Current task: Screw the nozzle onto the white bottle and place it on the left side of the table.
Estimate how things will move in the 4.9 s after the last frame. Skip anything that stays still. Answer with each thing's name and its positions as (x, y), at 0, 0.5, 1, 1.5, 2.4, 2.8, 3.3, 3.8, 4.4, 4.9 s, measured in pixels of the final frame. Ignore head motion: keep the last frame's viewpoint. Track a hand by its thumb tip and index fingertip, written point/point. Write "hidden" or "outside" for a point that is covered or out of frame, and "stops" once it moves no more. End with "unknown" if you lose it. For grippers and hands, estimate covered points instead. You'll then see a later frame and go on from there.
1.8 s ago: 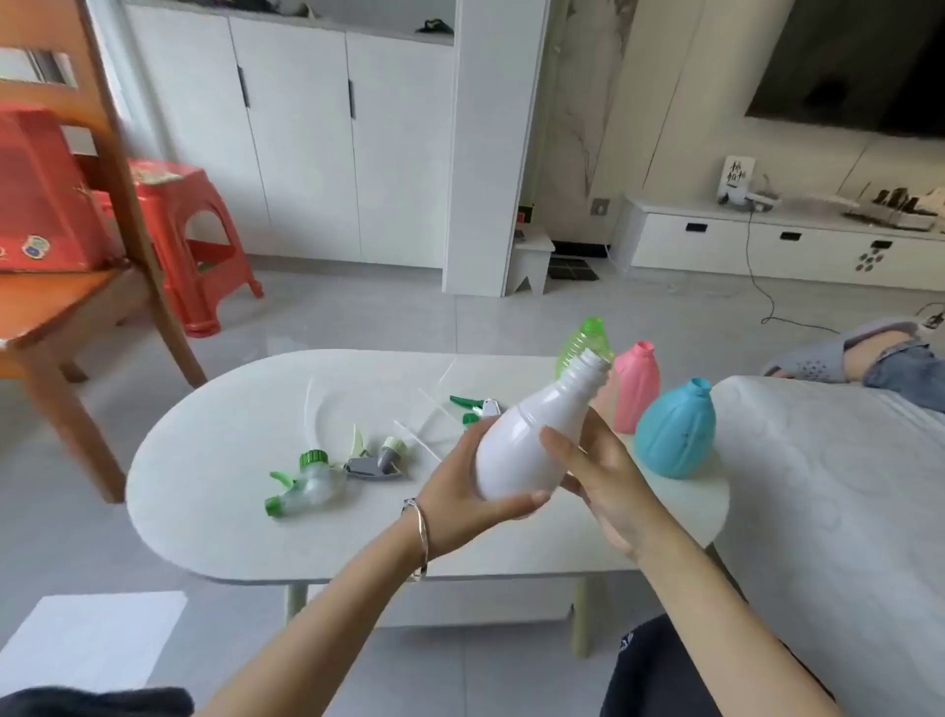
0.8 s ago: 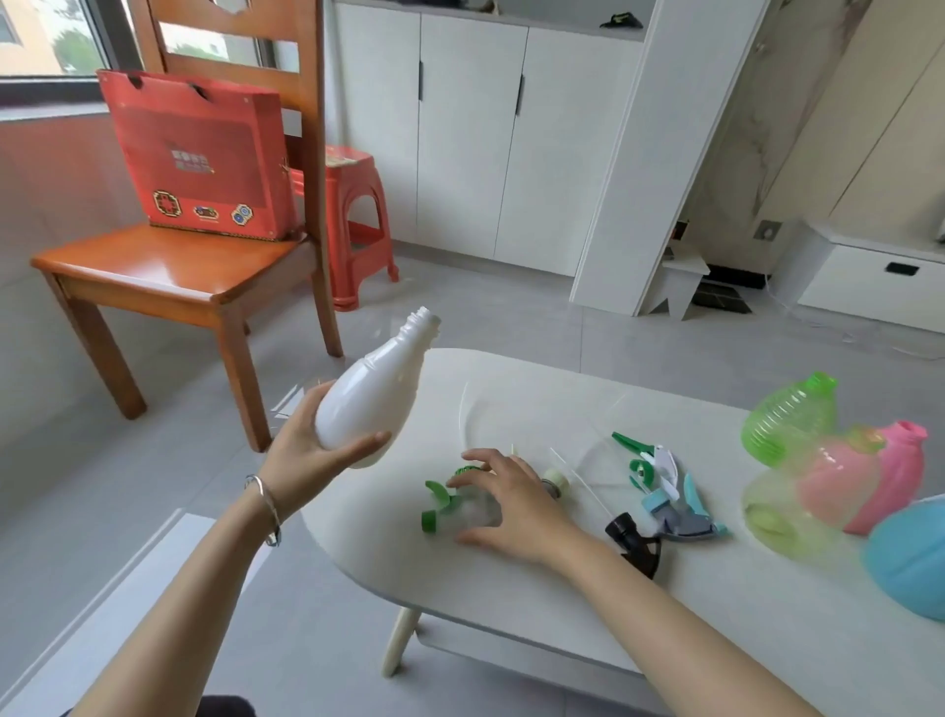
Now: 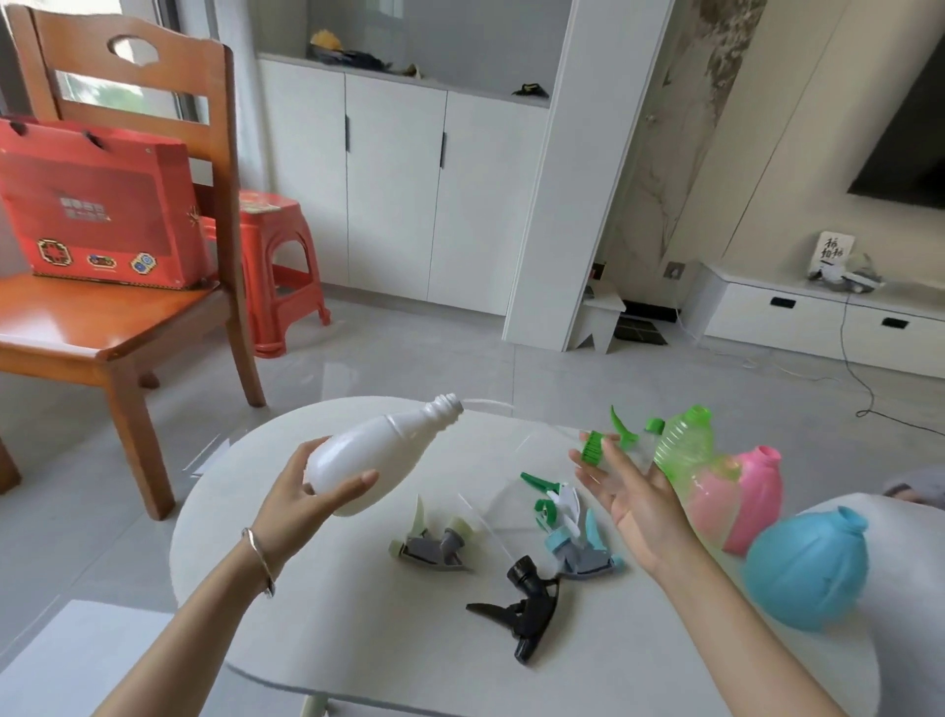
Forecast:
white bottle: (376, 454) (377, 452) (422, 485) (432, 485) (443, 486) (449, 484) (459, 498) (438, 477) (291, 394) (279, 405)
translucent spray nozzle with green collar: (631, 448) (625, 438) (571, 465) (573, 467) (579, 467) (586, 454) (582, 432) (539, 384) (314, 289) (285, 314)
left hand: (367, 477)/(346, 440) (366, 466)/(355, 443) (391, 471)/(403, 461) (413, 489)/(402, 432) (402, 476)/(416, 442) (411, 482)/(423, 454) (427, 493)/(450, 488) (395, 475)/(425, 469) (275, 408)/(279, 369) (263, 418)/(268, 379)
right hand: (600, 442)/(603, 432) (602, 430)/(599, 425) (534, 488)/(539, 460) (540, 487)/(537, 469) (545, 481)/(538, 476) (555, 476)/(550, 464) (554, 447)/(538, 436) (486, 450)/(468, 434) (275, 368)/(287, 348) (263, 387)/(276, 366)

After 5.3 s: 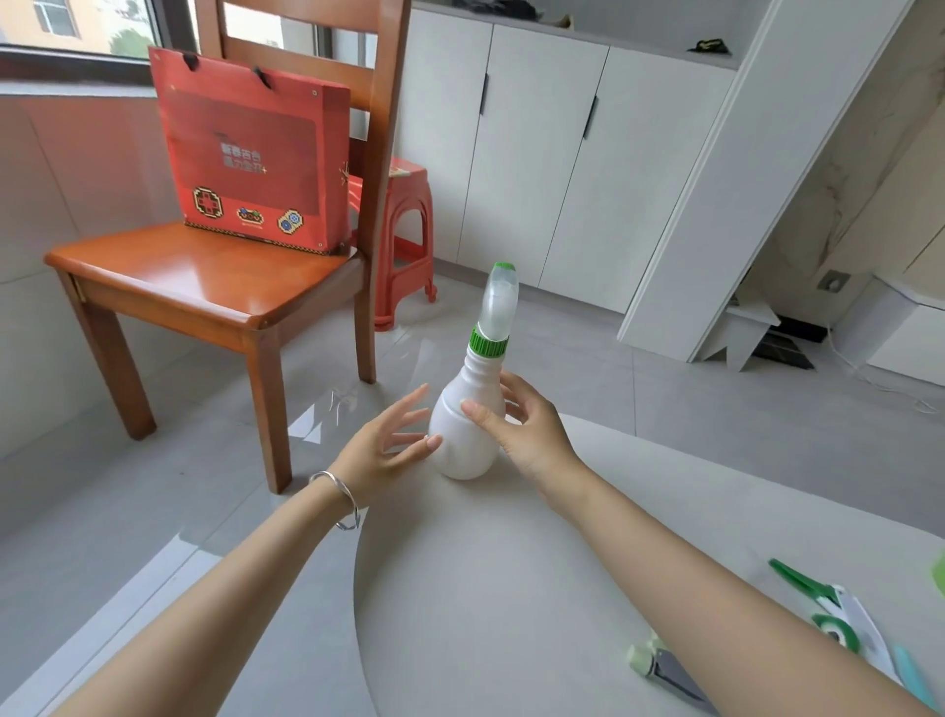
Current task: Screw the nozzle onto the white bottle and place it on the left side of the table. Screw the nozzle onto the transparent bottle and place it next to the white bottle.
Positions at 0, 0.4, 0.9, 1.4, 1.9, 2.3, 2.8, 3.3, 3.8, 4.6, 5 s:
transparent yellowish bottle: outside outside outside outside outside (917, 586) (623, 534) (612, 531) (629, 507) (640, 524) (730, 572)
gray spray nozzle with pale green trigger: (667, 670) (667, 670) (667, 670) (667, 670) (667, 670) (667, 670) (667, 670) (686, 669) outside outside outside
left hand: (439, 439)/(429, 382) (458, 490)/(457, 457) (851, 590)/(829, 563) outside outside outside (708, 641)/(643, 518) (684, 631)/(639, 523) (720, 614)/(646, 488) (704, 623)/(660, 504) (813, 703)/(761, 548)
right hand: (460, 402)/(479, 367) (586, 410)/(608, 361) outside outside outside outside (764, 680)/(759, 601) (703, 703)/(684, 624) outside/(930, 510) outside outside/(929, 549)

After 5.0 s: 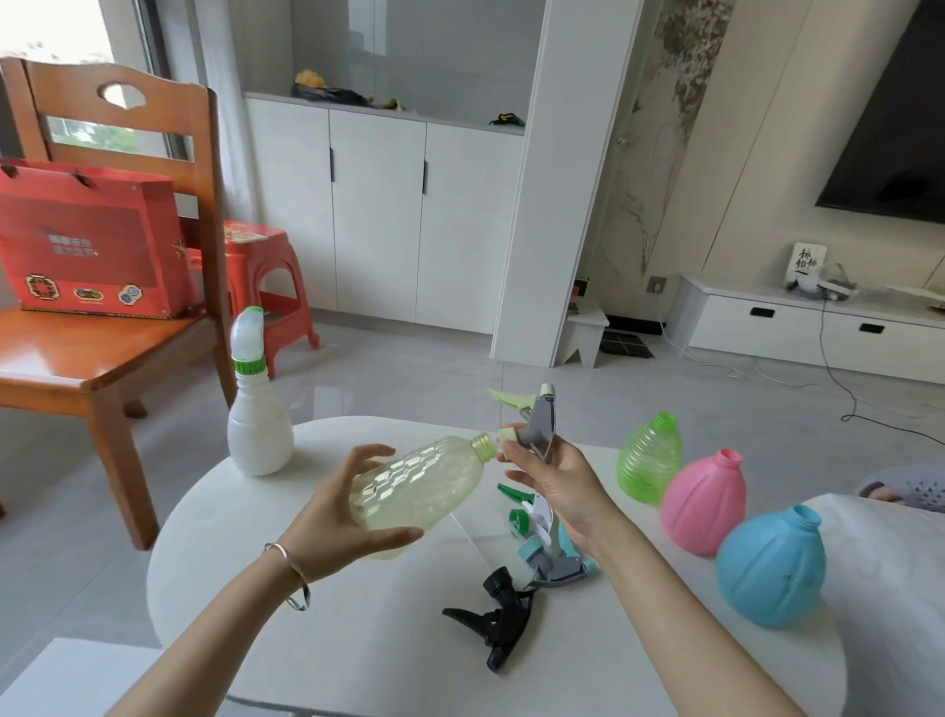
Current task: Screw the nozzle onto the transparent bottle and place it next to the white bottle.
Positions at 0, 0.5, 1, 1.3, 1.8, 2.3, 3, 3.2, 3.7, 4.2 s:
transparent yellowish bottle: (421, 486) (440, 505) (441, 479) (436, 486) (441, 478) (442, 474) (449, 472) (436, 483) (448, 485) (453, 512)
gray spray nozzle with pale green trigger: (537, 421) (549, 420) (557, 434) (549, 438) (556, 443) (556, 442) (565, 442) (552, 449) (546, 423) (529, 414)
left hand: (416, 535)/(399, 456) (431, 518)/(424, 473) (426, 474)/(406, 450) (397, 448)/(411, 461) (410, 464)/(398, 420) (431, 498)/(401, 440) (421, 479)/(409, 435) (419, 470)/(413, 450) (428, 465)/(420, 472) (463, 510)/(463, 495)
right hand: (503, 446)/(502, 439) (526, 458)/(517, 443) (530, 462)/(523, 448) (523, 472)/(515, 461) (530, 467)/(523, 456) (528, 465)/(522, 455) (532, 465)/(528, 457) (519, 468)/(516, 460) (522, 441)/(515, 435) (509, 427)/(488, 422)

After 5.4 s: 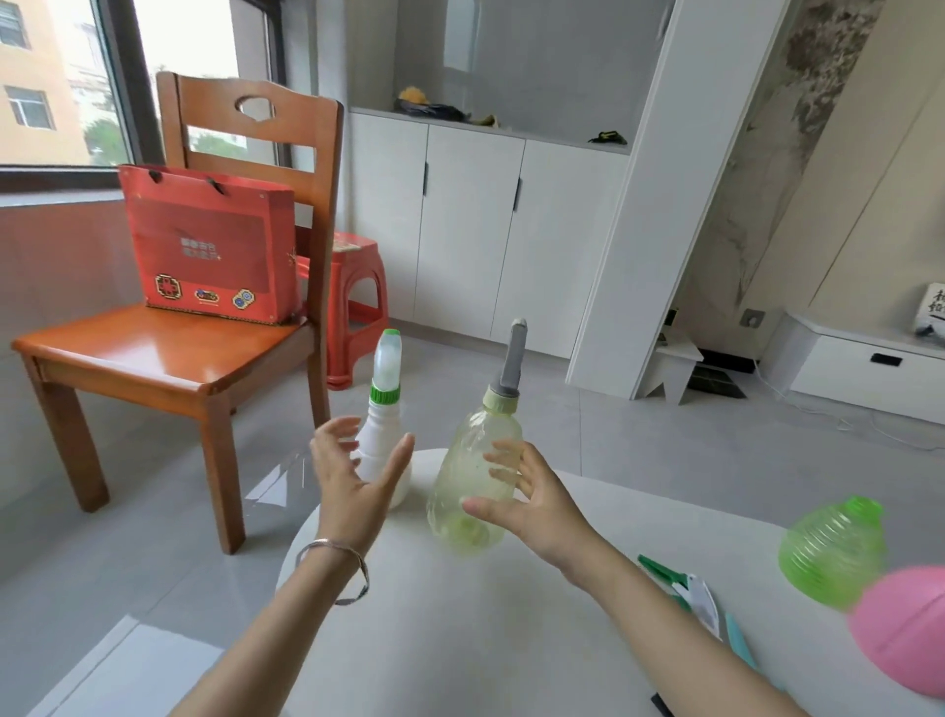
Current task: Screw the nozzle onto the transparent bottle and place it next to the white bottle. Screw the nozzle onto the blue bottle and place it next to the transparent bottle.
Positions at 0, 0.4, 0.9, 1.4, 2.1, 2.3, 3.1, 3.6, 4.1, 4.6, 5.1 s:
transparent yellowish bottle: (474, 478) (463, 477) (457, 472) stops
gray spray nozzle with pale green trigger: (511, 362) (488, 387) (476, 383) stops
blue bottle: outside outside outside outside outside outside outside outside outside (650, 566) (595, 562)
gray spray nozzle with blue trigger: (738, 642) (738, 642) (738, 642) (738, 642) (738, 642) (738, 642) (738, 642) (738, 642) (738, 642) (738, 642) (726, 677)
left hand: (412, 436)/(366, 418) (404, 462)/(359, 422) (412, 458)/(380, 431) (411, 463)/(387, 432) (412, 494)/(362, 442) (437, 541)/(394, 496) (904, 648)/(824, 580) (944, 700)/(866, 635) outside (718, 654)/(652, 537) (653, 627)/(590, 536)
right hand: (461, 501)/(487, 443) (448, 501)/(473, 448) (436, 496)/(465, 442) (436, 495)/(465, 441) (465, 482)/(500, 425) (529, 507)/(555, 434) outside outside outside (779, 676)/(766, 618) (732, 713)/(717, 661)

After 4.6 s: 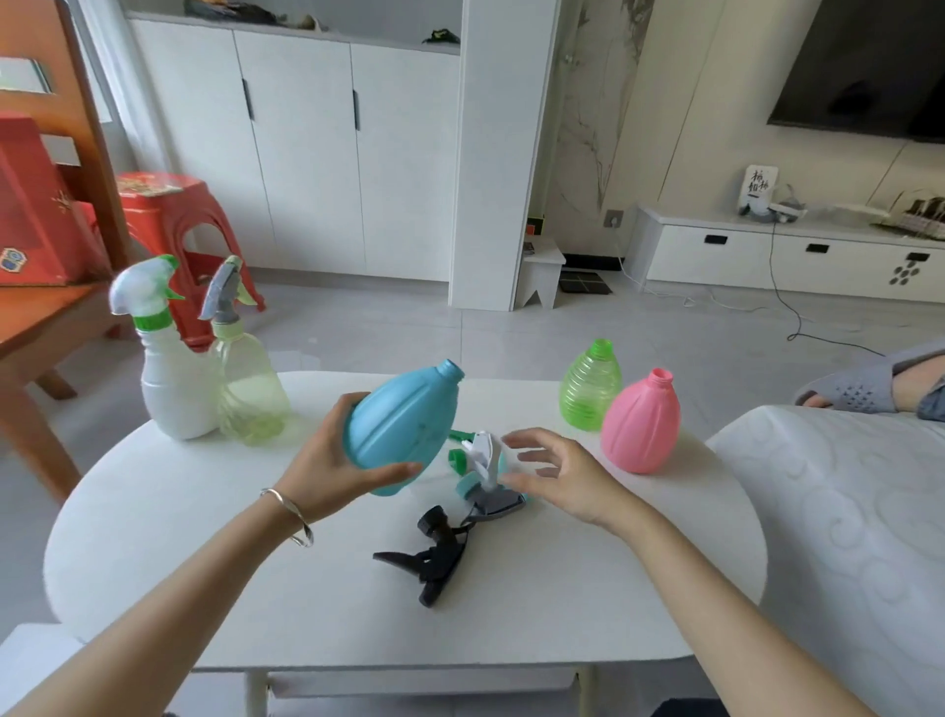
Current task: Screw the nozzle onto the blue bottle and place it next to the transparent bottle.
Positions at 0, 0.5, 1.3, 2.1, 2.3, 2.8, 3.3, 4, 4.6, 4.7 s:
blue bottle: (402, 424) (371, 437) (347, 427) (376, 453) (395, 463) (402, 440) (410, 428) (414, 420) (418, 430) (400, 457)
gray spray nozzle with blue trigger: (492, 500) (492, 498) (549, 391) (528, 391) (494, 409) (497, 389) (506, 383) (505, 376) (501, 358) (475, 360)
left hand: (419, 470)/(387, 398) (379, 465)/(353, 412) (354, 452)/(321, 400) (369, 484)/(358, 409) (380, 483)/(383, 419) (369, 424)/(385, 413) (395, 438)/(404, 411) (367, 412)/(399, 408) (370, 424)/(406, 414) (364, 424)/(417, 437)
right hand: (496, 480)/(498, 443) (487, 521)/(484, 489) (539, 381)/(530, 393) (516, 389)/(510, 391) (479, 415)/(473, 406) (479, 399)/(480, 390) (465, 391)/(467, 379) (473, 376)/(471, 366) (473, 368)/(461, 359) (451, 372)/(436, 366)

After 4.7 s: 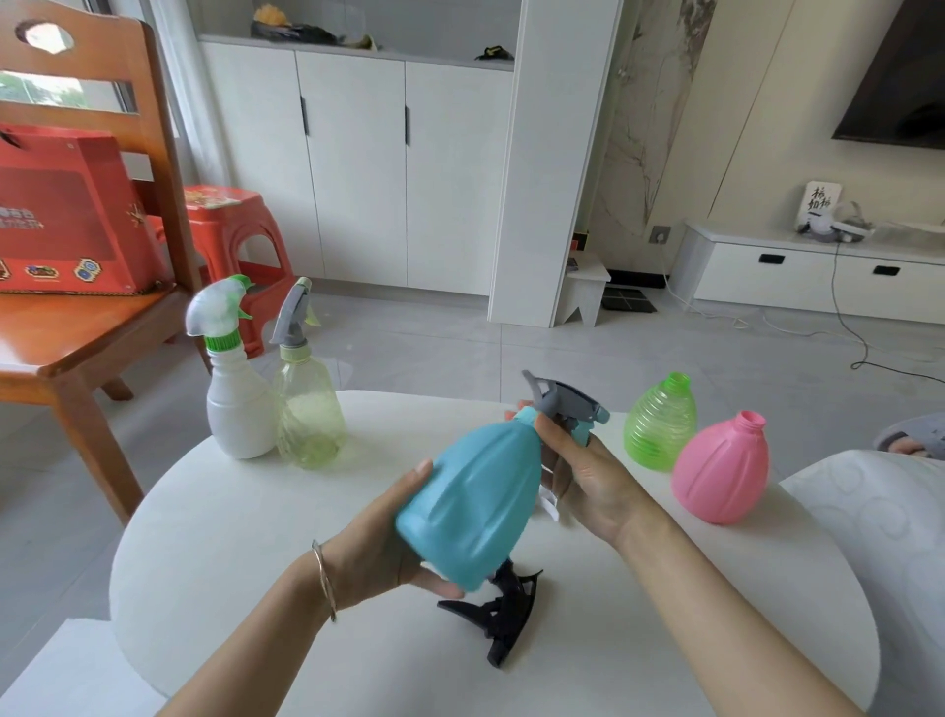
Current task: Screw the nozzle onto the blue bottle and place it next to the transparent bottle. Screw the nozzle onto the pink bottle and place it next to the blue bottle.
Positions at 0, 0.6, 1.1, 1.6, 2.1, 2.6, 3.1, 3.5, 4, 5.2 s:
blue bottle: (472, 500) (427, 520) (248, 423) (187, 466) (204, 470) (192, 469) stops
gray spray nozzle with blue trigger: (564, 404) (489, 396) (217, 282) (138, 364) (163, 378) (167, 371) stops
pink bottle: (721, 469) (721, 469) (721, 469) (721, 469) (721, 469) (721, 469) (721, 469) (721, 469) (721, 469) (588, 455)
left hand: (446, 470)/(492, 480) (403, 526)/(441, 493) (198, 422)/(209, 375) (121, 469)/(144, 425) (153, 476)/(159, 432) (146, 463)/(137, 415) (222, 435)/(180, 348) (501, 505)/(474, 409) (672, 493)/(643, 434) (623, 517)/(594, 419)
right hand: (536, 414)/(514, 404) (469, 427)/(446, 414) (214, 476)/(266, 391) (156, 514)/(193, 434) (175, 517)/(217, 438) (182, 514)/(238, 428) (338, 464)/(362, 393) (583, 465)/(606, 397) (729, 496)/(791, 448) (633, 495)/(622, 463)

